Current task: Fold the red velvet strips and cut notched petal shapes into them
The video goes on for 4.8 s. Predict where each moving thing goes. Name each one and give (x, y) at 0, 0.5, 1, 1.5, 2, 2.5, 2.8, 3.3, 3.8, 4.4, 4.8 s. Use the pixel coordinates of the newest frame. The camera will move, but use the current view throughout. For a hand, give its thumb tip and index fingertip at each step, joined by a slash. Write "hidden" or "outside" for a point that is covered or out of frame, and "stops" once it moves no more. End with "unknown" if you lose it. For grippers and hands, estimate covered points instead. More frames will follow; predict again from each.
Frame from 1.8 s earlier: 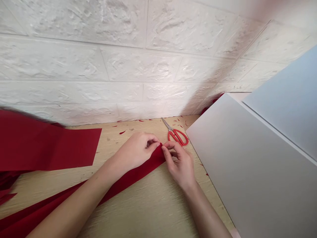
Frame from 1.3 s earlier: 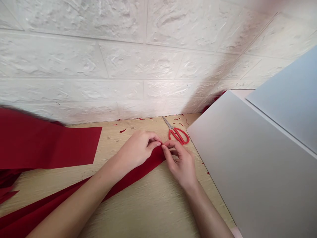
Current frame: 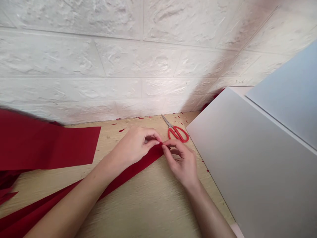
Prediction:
long red velvet strip: (123, 177) (122, 178) (123, 178) (121, 178) (121, 178) (118, 174) (115, 173) (116, 176) (114, 177) (114, 176) (113, 182)
left hand: (158, 140)/(163, 144) (157, 142)/(160, 146) (159, 139)/(159, 140) (158, 139)/(160, 137) (158, 142)/(161, 143) (154, 135)/(154, 139) (150, 135)/(151, 136) (154, 139)/(155, 138) (152, 136)/(152, 141) (154, 136)/(153, 140) (157, 139)/(158, 145)
right hand: (164, 147)/(162, 147) (162, 144)/(161, 141) (164, 143)/(162, 143) (162, 144)/(161, 145) (161, 145)/(160, 144) (163, 144)/(163, 141) (159, 144)/(160, 146) (159, 145)/(158, 144) (160, 145)/(158, 144) (160, 145)/(159, 141) (159, 143)/(158, 140)

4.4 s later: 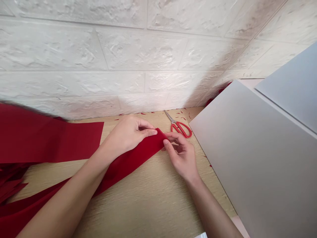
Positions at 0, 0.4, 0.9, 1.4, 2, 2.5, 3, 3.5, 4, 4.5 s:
left hand: (158, 131)/(157, 135) (161, 133)/(162, 139) (160, 134)/(161, 142) (163, 138)/(165, 140) (152, 140)/(158, 135) (158, 134)/(159, 139) (156, 143)/(162, 142) (160, 135)/(160, 141) (162, 136)/(161, 143) (165, 136)/(164, 141)
right hand: (164, 140)/(162, 136) (163, 137)/(162, 134) (164, 137)/(160, 134) (167, 139)/(162, 140) (167, 138)/(164, 138) (164, 139)/(166, 136) (163, 143)/(165, 140) (165, 139)/(168, 137) (166, 138)/(170, 136) (168, 138)/(171, 136)

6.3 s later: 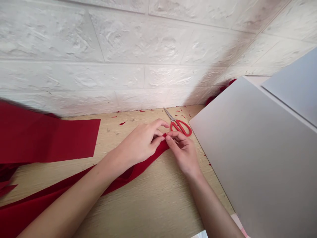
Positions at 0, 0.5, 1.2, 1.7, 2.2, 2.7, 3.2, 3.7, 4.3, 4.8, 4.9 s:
long red velvet strip: (123, 178) (122, 178) (118, 170) (115, 170) (111, 173) (109, 188) (109, 193) (114, 189) (116, 185) stops
left hand: (162, 137)/(170, 129) (164, 134)/(170, 139) (152, 121)/(153, 128) (163, 134)/(156, 127) (165, 131)/(158, 139) (175, 138)/(177, 133) (165, 137)/(167, 139) (157, 140)/(159, 141) (150, 138)/(150, 142) stops
right hand: (165, 136)/(165, 137) (166, 136)/(164, 139) (162, 139)/(163, 144) (161, 140)/(161, 143) (168, 137)/(163, 140) (172, 140)/(168, 145) (167, 140)/(166, 137) (163, 140)/(161, 140) (158, 141)/(160, 143) (154, 137)/(155, 147) (154, 138)/(156, 148)

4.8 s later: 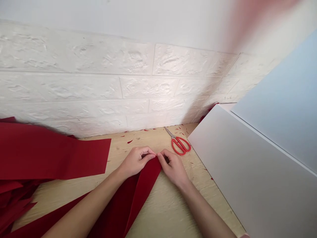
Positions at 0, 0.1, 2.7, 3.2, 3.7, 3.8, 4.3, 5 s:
long red velvet strip: (126, 200) (127, 200) (108, 186) (107, 185) (105, 178) (105, 178) (104, 178) (88, 180)
right hand: (158, 152)/(160, 161) (158, 153)/(160, 163) (166, 151)/(165, 157) (168, 149)/(166, 156) (169, 147)/(171, 157) (169, 147)/(170, 157) (169, 146)/(170, 157) (179, 146)/(181, 147)

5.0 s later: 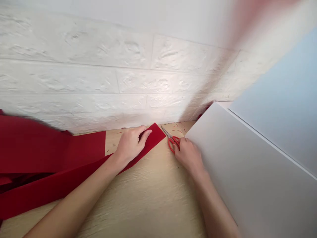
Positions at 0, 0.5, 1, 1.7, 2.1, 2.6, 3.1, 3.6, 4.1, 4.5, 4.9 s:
long red velvet strip: (82, 175) (65, 175) (63, 177) (66, 174) (67, 174) (66, 174) (67, 174) (66, 174) (68, 174) (70, 175) (71, 175)
red-handled scissors: (171, 139) (163, 152) (151, 147) stops
left hand: (150, 131)/(145, 140) (137, 116)/(132, 128) (136, 115)/(129, 127) (137, 116)/(129, 127) (139, 118)/(131, 129) (138, 118)/(128, 128) (137, 117)/(129, 128) (138, 119)/(129, 129) (141, 121)/(131, 132) (143, 124)/(134, 134) (143, 124)/(144, 129)
right hand: (176, 143)/(178, 144) (159, 152)/(156, 155) (142, 146)/(144, 155) (143, 149)/(147, 159) (145, 148)/(146, 158) (145, 148)/(146, 158) (144, 148)/(146, 159) (144, 147)/(145, 159) (146, 145)/(145, 159) stops

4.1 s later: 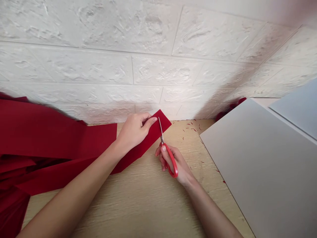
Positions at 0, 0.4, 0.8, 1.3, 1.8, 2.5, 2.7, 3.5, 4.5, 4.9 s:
long red velvet strip: (82, 167) (84, 167) (84, 167) (85, 167) (85, 167) (87, 167) (87, 167) (88, 166) (89, 168) (90, 168)
red-handled scissors: (165, 148) (166, 148) (165, 148) (166, 148) (165, 147) (166, 147) (165, 146) (166, 146) (168, 145) (186, 137)
left hand: (155, 117)/(144, 127) (157, 120)/(147, 130) (157, 120)/(157, 126) (160, 121)/(160, 127) (161, 122)/(159, 129) (161, 123)/(162, 127) (161, 123)/(162, 127) (161, 125)/(162, 130) (164, 131)/(164, 137) (167, 128)/(166, 132)
right hand: (160, 144)/(157, 157) (160, 143)/(158, 158) (160, 143)/(158, 158) (160, 143)/(162, 157) (159, 143)/(162, 158) (159, 143)/(161, 157) (158, 143)/(162, 157) (160, 141)/(162, 156) (162, 141)/(161, 157) (180, 132)/(174, 145)

